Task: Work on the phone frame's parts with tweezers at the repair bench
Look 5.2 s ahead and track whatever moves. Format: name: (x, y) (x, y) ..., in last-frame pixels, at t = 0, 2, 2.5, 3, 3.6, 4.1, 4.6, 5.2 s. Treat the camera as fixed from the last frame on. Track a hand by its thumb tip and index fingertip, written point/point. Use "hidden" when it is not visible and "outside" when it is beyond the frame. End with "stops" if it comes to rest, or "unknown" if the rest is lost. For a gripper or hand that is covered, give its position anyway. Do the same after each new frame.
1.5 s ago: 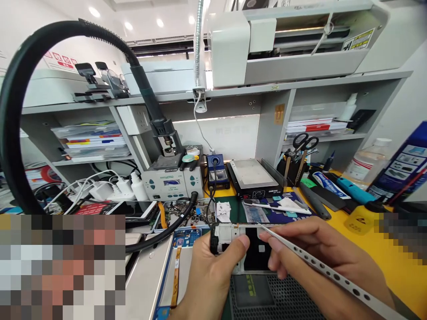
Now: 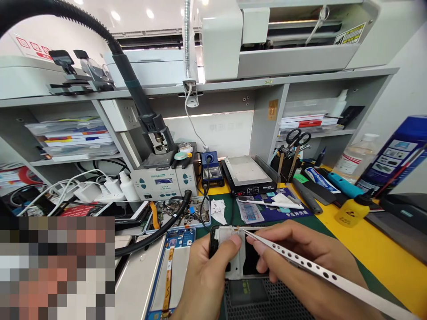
phone frame with black patch: (250, 251) (253, 240) (255, 240) (246, 233) (245, 237) (247, 242) stops
perforated metal tweezers: (316, 270) (347, 242) (344, 248) (371, 239) (398, 247) (407, 253) (376, 231) (386, 247)
left hand: (240, 232)/(241, 241) (230, 234)/(224, 234) (231, 235)/(232, 230) (222, 229)/(224, 220) (223, 229)/(220, 210) (224, 231)/(222, 213) (224, 233)/(220, 215) (228, 232)/(226, 228)
right hand: (258, 251)/(255, 248) (307, 215)/(299, 220) (287, 221)/(293, 224) (308, 200)/(294, 211) (326, 195)/(315, 196) (322, 199)/(322, 195) (308, 196)/(303, 190) (314, 203)/(316, 198)

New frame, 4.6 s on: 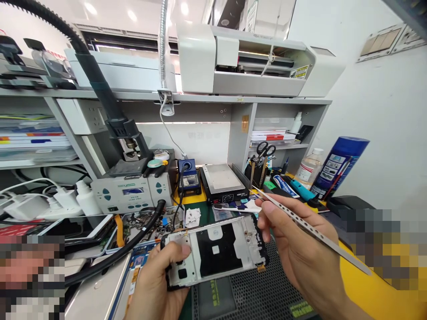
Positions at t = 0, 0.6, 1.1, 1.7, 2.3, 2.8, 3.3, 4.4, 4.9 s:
phone frame with black patch: (216, 250) (213, 251) (209, 249) (212, 253) (219, 259) (219, 262) stops
perforated metal tweezers: (310, 230) (314, 243) (310, 238) (289, 252) (265, 278) (264, 277) (266, 278) (260, 280) (263, 280)
left hand: (192, 244)/(190, 225) (195, 243)/(194, 239) (195, 243)/(196, 236) (201, 270)/(220, 247) (214, 251)/(217, 254) (216, 251)/(220, 258) (215, 251)/(219, 254) (205, 247)/(219, 256) (204, 245)/(219, 259)
right hand: (265, 203)/(262, 197) (268, 209)/(270, 204) (259, 211)/(256, 213) (249, 231)/(247, 239) (223, 258)/(218, 270) (222, 252)/(214, 263) (224, 252)/(218, 269) (220, 261)/(215, 267) (223, 258)/(216, 267)

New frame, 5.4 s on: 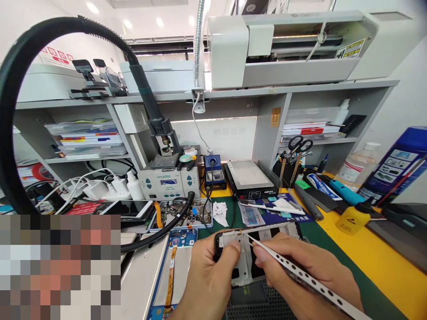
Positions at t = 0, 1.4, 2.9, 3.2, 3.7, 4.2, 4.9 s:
perforated metal tweezers: (307, 279) (302, 282) (311, 279) (308, 279) (328, 275) (336, 275) (328, 274)
left hand: (242, 238)/(247, 261) (242, 246)/(245, 262) (244, 239)/(245, 243) (245, 240)/(248, 245) (240, 238)/(240, 237) (232, 239)/(225, 233) (236, 232)/(239, 229)
right hand: (263, 249)/(255, 256) (257, 253)/(246, 260) (268, 249)/(260, 253) (261, 251)/(254, 254) (273, 240)/(268, 247) (295, 244)/(290, 250) (287, 252)/(282, 249)

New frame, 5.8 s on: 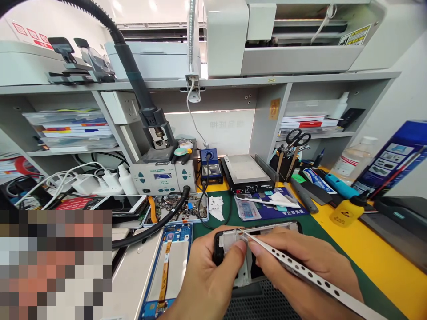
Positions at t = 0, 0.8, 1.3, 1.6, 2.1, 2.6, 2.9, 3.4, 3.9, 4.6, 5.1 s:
phone frame with black patch: (255, 254) (256, 253) (258, 254) (256, 253) (256, 253) (257, 253) (257, 252) (258, 251) (258, 250) (255, 237) (260, 242)
perforated metal tweezers: (307, 274) (311, 276) (313, 276) (311, 275) (310, 275) (311, 274) (316, 273) (320, 275) (320, 274) (349, 266) (319, 278)
left hand: (253, 236)/(260, 236) (254, 238)/(259, 240) (256, 241)/(258, 240) (254, 241)/(258, 239) (255, 242)/(259, 240) (256, 244)/(260, 241) (255, 242)/(261, 240) (254, 245)/(262, 239) (254, 246)/(261, 240) (243, 242)/(257, 233) (241, 253)/(268, 236)
right hand: (258, 245)/(248, 251) (263, 249)/(250, 251) (265, 249)/(256, 254) (262, 247)/(252, 249) (263, 247)/(254, 251) (262, 247)/(254, 250) (266, 246)/(258, 253) (265, 248)/(261, 260) (268, 249)/(262, 261) (284, 235)/(283, 255) (281, 253)/(279, 264)

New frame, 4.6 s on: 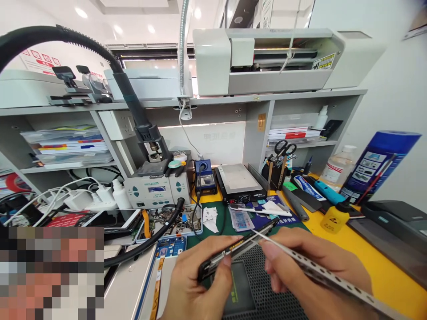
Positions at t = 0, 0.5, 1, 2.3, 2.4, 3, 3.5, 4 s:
phone frame with black patch: (241, 248) (245, 253) (246, 258) stops
perforated metal tweezers: (320, 272) (295, 286) (284, 288) (289, 287) (288, 287) (283, 291) (281, 293) (283, 290)
left hand: (230, 253)/(244, 244) (229, 264)/(251, 247) (231, 265)/(251, 252) (229, 273)/(247, 254) (229, 272)/(248, 254) (226, 276)/(245, 253) (228, 272)/(245, 252) (229, 272)/(247, 254)
right hand: (265, 244)/(266, 265) (264, 263)/(260, 273) (264, 271)/(259, 274) (262, 265)/(257, 273) (262, 266)/(257, 273) (263, 267)/(256, 275) (261, 267)/(253, 275) (259, 269)/(252, 274)

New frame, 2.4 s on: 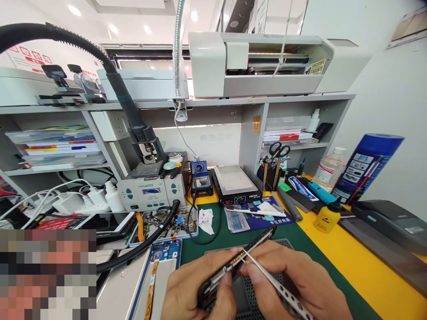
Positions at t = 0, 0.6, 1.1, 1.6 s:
perforated metal tweezers: (280, 288) (275, 292) (273, 294) (275, 290)

